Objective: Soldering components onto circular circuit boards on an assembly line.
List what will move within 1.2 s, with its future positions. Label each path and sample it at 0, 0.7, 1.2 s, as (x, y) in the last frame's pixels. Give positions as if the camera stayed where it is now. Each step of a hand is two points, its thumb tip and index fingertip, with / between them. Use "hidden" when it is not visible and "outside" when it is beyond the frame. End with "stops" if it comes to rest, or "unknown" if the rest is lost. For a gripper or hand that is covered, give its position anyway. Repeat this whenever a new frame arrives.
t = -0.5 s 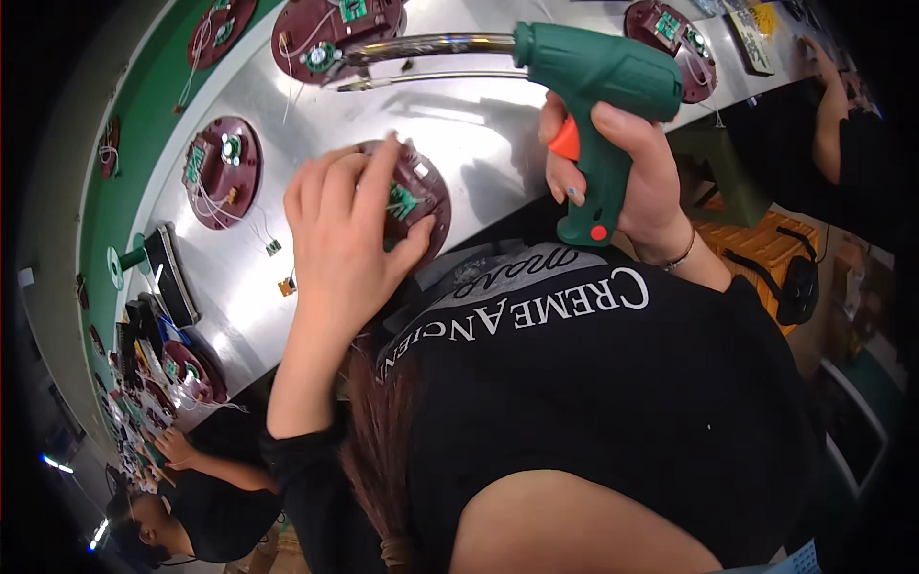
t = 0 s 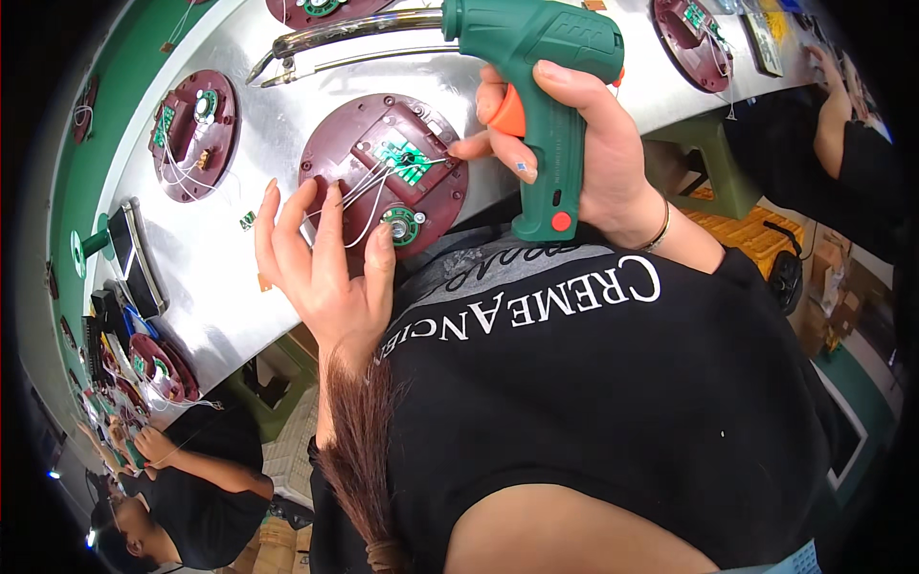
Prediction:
green soldering gun: (538, 60) (534, 63) (508, 45)
round maroon housing with green circuit board and white wires: (383, 175) (397, 165) (398, 163)
left hand: (382, 223)/(336, 189) (386, 156)/(379, 148) (379, 161)/(370, 158)
right hand: (547, 62)/(480, 87) (550, 64)/(466, 83) (512, 43)/(432, 89)

